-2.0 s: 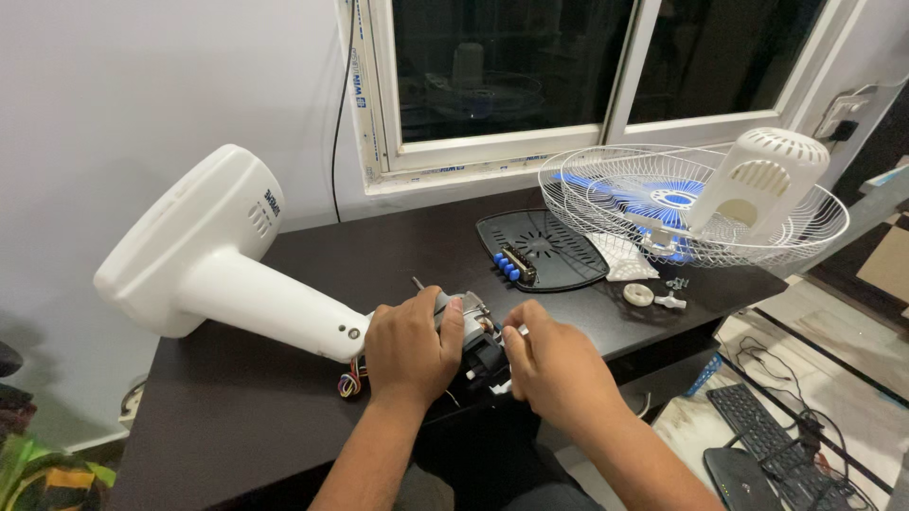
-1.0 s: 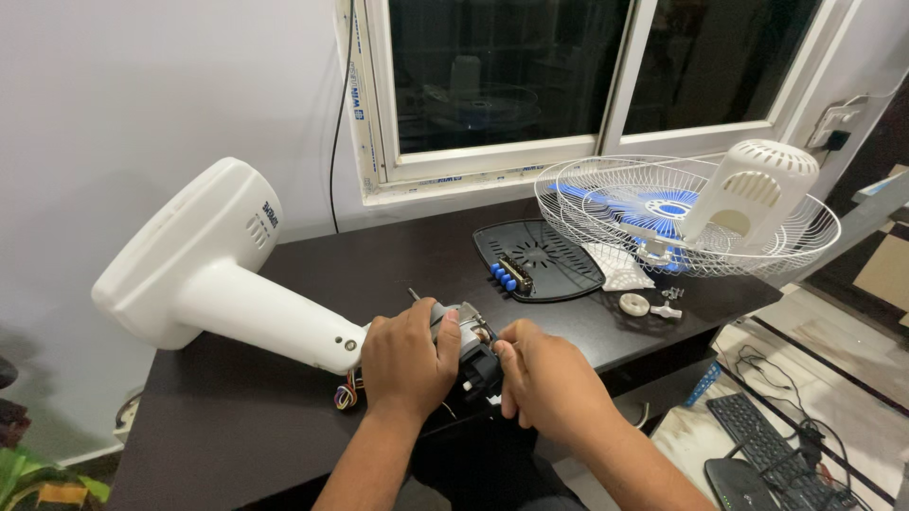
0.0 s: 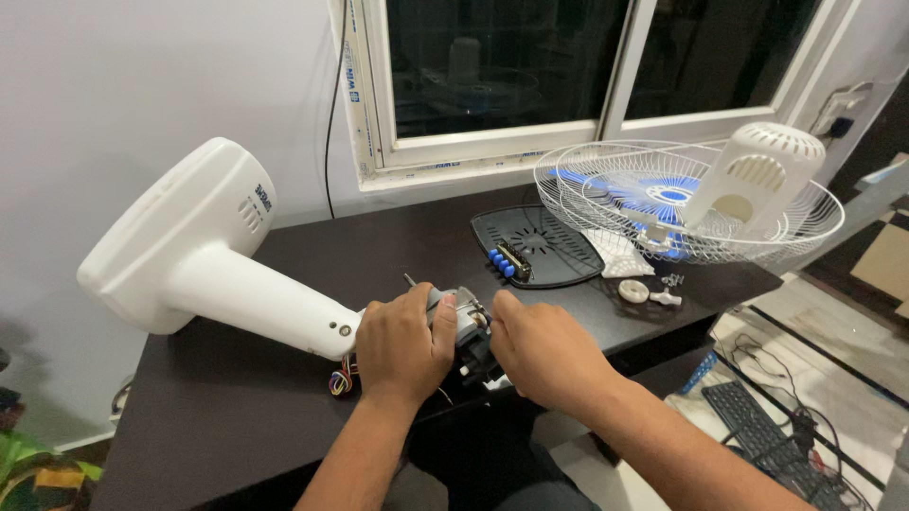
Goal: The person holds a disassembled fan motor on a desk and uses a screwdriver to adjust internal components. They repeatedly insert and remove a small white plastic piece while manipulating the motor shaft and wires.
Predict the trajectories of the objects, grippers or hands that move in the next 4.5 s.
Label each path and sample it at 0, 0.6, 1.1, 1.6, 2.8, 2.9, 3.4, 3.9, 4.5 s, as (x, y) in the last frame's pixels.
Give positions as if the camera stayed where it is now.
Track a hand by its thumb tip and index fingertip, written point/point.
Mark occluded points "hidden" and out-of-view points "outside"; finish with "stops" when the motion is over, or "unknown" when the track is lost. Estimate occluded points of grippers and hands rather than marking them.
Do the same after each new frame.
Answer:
thin metal screwdriver: (489, 318) (483, 315) (484, 317) (489, 318) (486, 321) (485, 316) (484, 316) (484, 322) (511, 349)
right hand: (493, 322)/(507, 325) (499, 338)/(508, 327) (519, 344)/(510, 327) (497, 308)/(514, 328) (487, 319)/(486, 335) (490, 320)/(492, 333) (493, 324)/(497, 323) (497, 317)/(481, 333) (489, 323)/(489, 335)

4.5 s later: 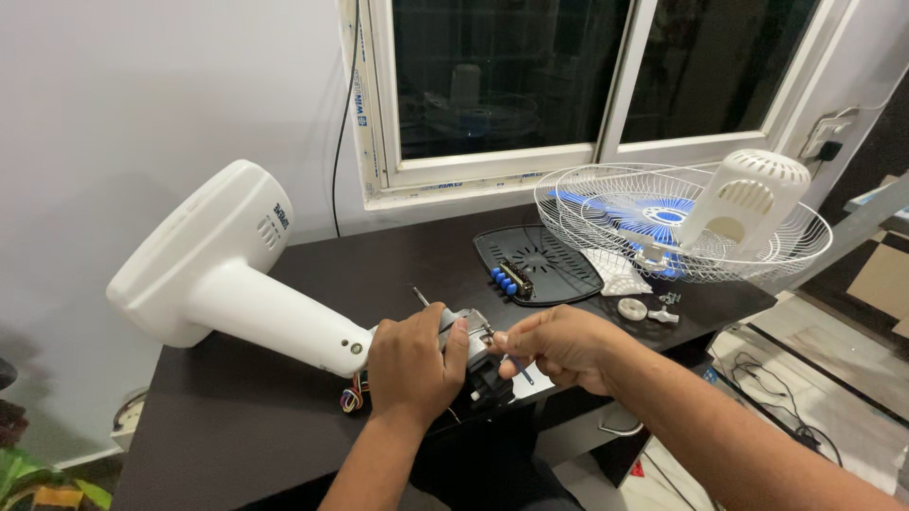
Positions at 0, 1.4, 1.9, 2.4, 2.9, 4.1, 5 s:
thin metal screwdriver: (520, 366) (527, 370) (530, 370) (532, 370) (498, 341) (500, 340) (494, 335)
right hand: (498, 340)/(498, 351) (495, 352)/(520, 373) (495, 351)/(517, 370) (495, 355)/(523, 373) (502, 343)/(501, 356) (511, 349)/(523, 368) (505, 348)/(505, 343)

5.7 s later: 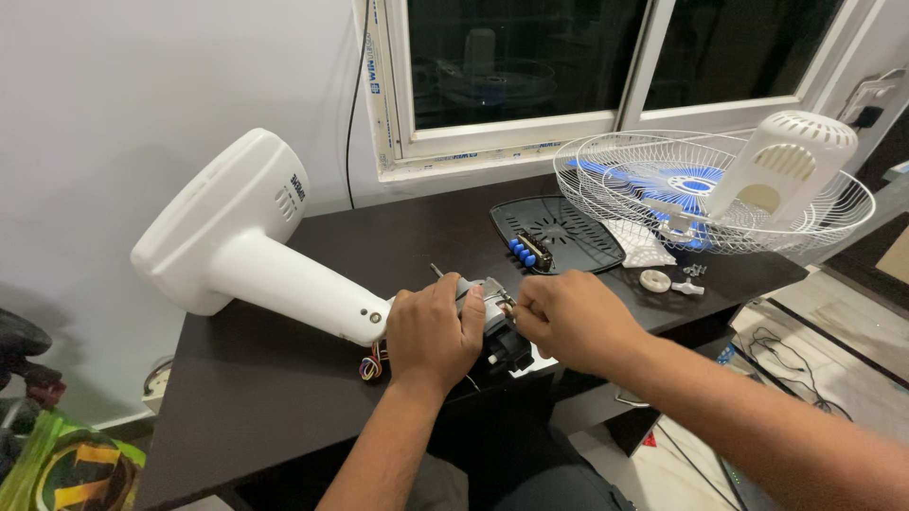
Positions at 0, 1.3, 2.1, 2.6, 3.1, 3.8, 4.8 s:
thin metal screwdriver: (513, 302) (509, 304) (518, 308) (524, 317) (524, 324) (523, 335) (520, 337)
right hand: (519, 312)/(531, 321) (519, 308)/(519, 309) (534, 298)/(517, 308) (543, 315)/(536, 323) (547, 330)/(537, 341) (545, 338)/(526, 352) (540, 343)/(523, 356)

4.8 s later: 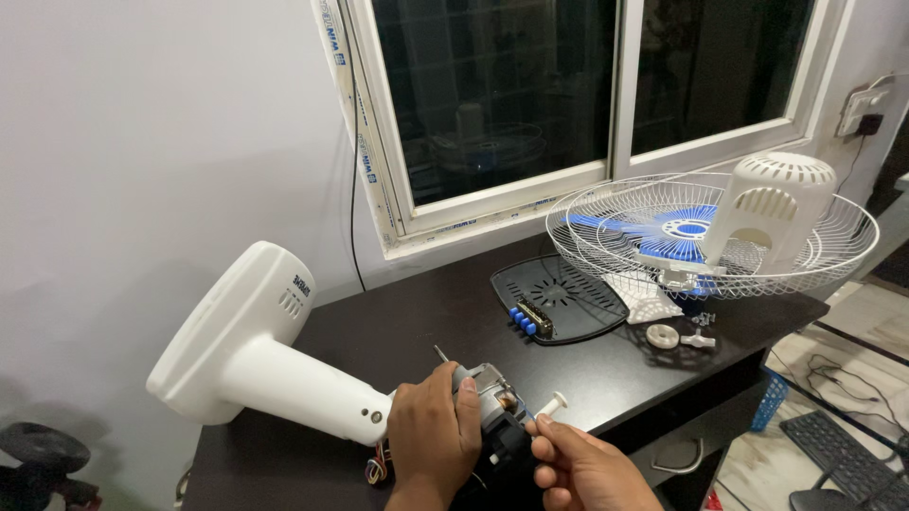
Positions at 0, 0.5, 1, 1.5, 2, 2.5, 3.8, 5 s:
white fan stand with exposed motor: (310, 387) (310, 389) (311, 387) (310, 388) (308, 391) (310, 388) (339, 380) (313, 401)
thin metal screwdriver: (527, 412) (529, 414) (520, 402) (520, 408) (533, 398) (543, 411) hidden (530, 385)
left hand: (466, 381)/(458, 374) (470, 382)/(461, 372) (498, 398)/(458, 376) (503, 401)/(458, 370) (491, 398)/(457, 377) (493, 395)/(460, 374) (537, 428)/(488, 356) (550, 449)/(486, 349)
right hand: (547, 416)/(532, 431) (547, 413)/(533, 435) (542, 409)/(525, 425) (526, 417)/(543, 424) (549, 391)/(549, 409) (567, 416)/(555, 405) (565, 418)/(565, 396) (559, 408)/(556, 391)

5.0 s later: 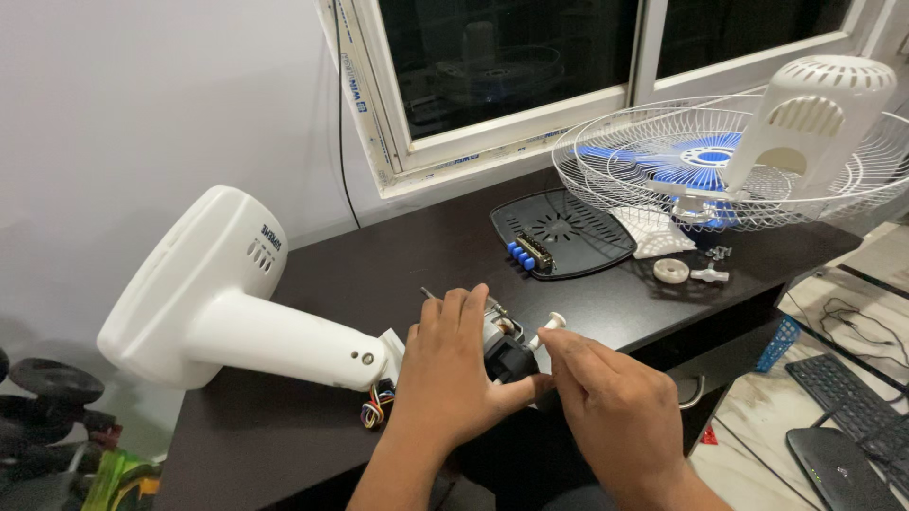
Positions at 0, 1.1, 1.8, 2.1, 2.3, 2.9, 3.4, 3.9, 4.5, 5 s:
thin metal screwdriver: (520, 324) (520, 317) (524, 326) (526, 328) (527, 328) (525, 328) (543, 324) (529, 321) (530, 325) (523, 321)
right hand: (550, 347)/(549, 330) (548, 342)/(544, 318) (549, 346)/(547, 320) (547, 341)/(549, 319) (548, 340)/(548, 319) (548, 345)/(545, 324) (561, 341)/(554, 318) (551, 347)/(546, 315) (544, 344)/(542, 311) (539, 337)/(546, 336)

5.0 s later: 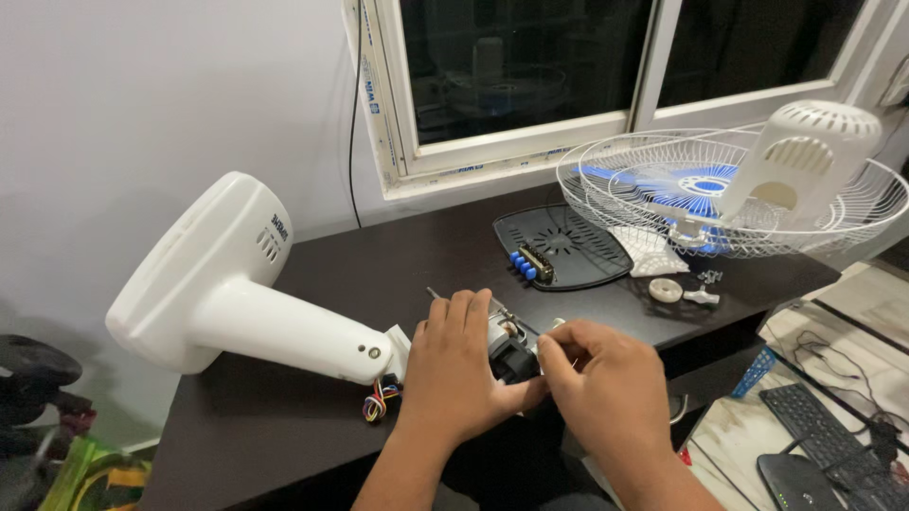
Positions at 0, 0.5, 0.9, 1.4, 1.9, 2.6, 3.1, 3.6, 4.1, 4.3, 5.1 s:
right hand: (544, 344)/(549, 344) (535, 351)/(540, 366) (541, 356)/(548, 359) (537, 356)/(540, 359) (550, 380)/(535, 355) (550, 345)/(548, 311) (545, 341)/(551, 356) (560, 356)/(537, 327) (550, 350)/(538, 334) (550, 351)/(539, 333) (546, 341)/(537, 337)

